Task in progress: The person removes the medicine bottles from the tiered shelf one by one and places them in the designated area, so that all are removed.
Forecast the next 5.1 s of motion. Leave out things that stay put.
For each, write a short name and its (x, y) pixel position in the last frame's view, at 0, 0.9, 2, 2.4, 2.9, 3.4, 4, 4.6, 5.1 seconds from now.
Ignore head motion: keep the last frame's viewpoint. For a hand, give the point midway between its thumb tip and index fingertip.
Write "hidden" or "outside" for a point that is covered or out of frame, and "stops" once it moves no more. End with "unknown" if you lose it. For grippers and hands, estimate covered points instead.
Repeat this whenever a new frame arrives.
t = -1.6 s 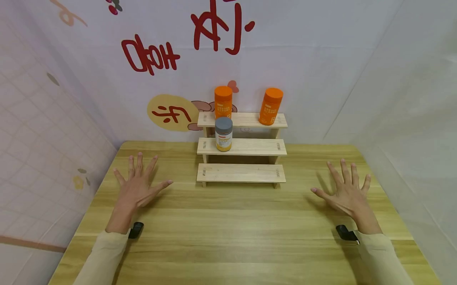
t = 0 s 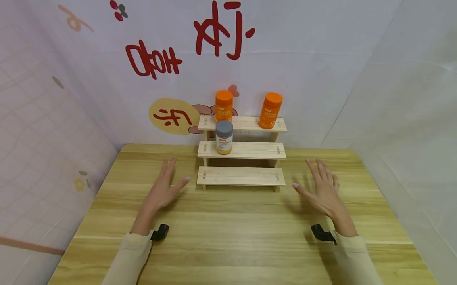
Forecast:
left hand: (180, 167) (197, 168) (200, 173) stops
right hand: (303, 173) (294, 164) (287, 146) (289, 134) (288, 122) (285, 112) (277, 104) (271, 105) (271, 107)

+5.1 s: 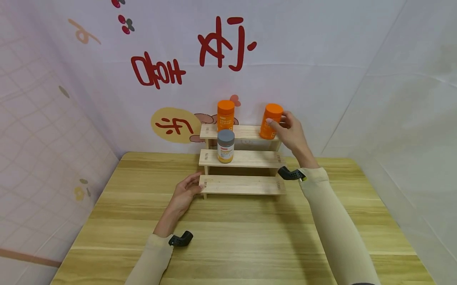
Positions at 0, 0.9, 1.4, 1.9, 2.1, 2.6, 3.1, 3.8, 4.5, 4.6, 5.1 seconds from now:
orange medicine bottle: (271, 122) (292, 127) (301, 135) (305, 145) (307, 150) (310, 161) (310, 167) stops
right hand: (272, 116) (293, 121) (304, 129) (308, 140) (310, 145) (314, 155) (313, 164) (314, 165) (323, 164) (324, 163) (330, 159)

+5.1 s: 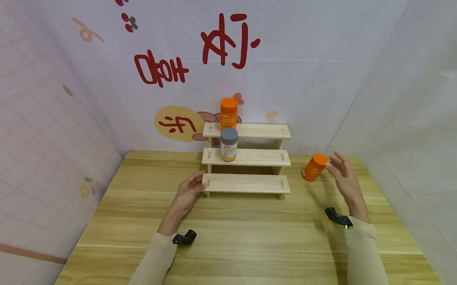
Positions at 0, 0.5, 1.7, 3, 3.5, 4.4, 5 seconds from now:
right hand: (334, 157) (332, 152) (292, 147) (265, 123) (253, 119) (232, 108) (227, 110)

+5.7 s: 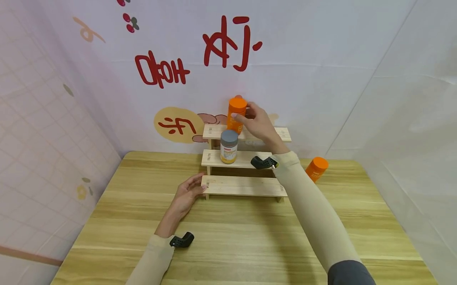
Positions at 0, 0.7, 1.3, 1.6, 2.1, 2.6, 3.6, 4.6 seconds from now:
orange medicine bottle: (236, 116) (252, 119) (268, 125) (279, 127) (296, 133) (315, 139) (347, 153) (341, 172)
right hand: (235, 109) (251, 112) (269, 119) (280, 121) (297, 128) (319, 135) (352, 149) (345, 168)

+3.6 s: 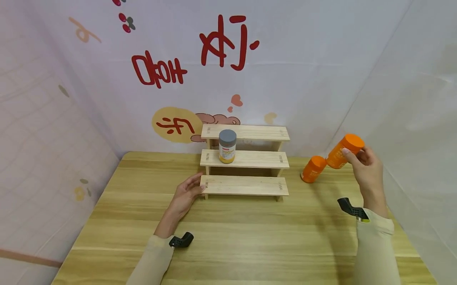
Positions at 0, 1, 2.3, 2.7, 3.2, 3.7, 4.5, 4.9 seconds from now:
orange medicine bottle: (345, 151) (340, 170) (334, 174) stops
right hand: (350, 147) (344, 166) (340, 170) (347, 165) (352, 159) (337, 155) (305, 151) (292, 150)

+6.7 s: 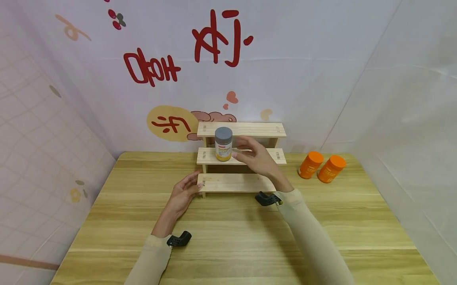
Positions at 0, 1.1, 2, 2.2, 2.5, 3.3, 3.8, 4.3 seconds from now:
white and yellow medicine bottle with gray cap: (224, 144) hidden (233, 144) (238, 145) (248, 147) (274, 154) (290, 157) (305, 164)

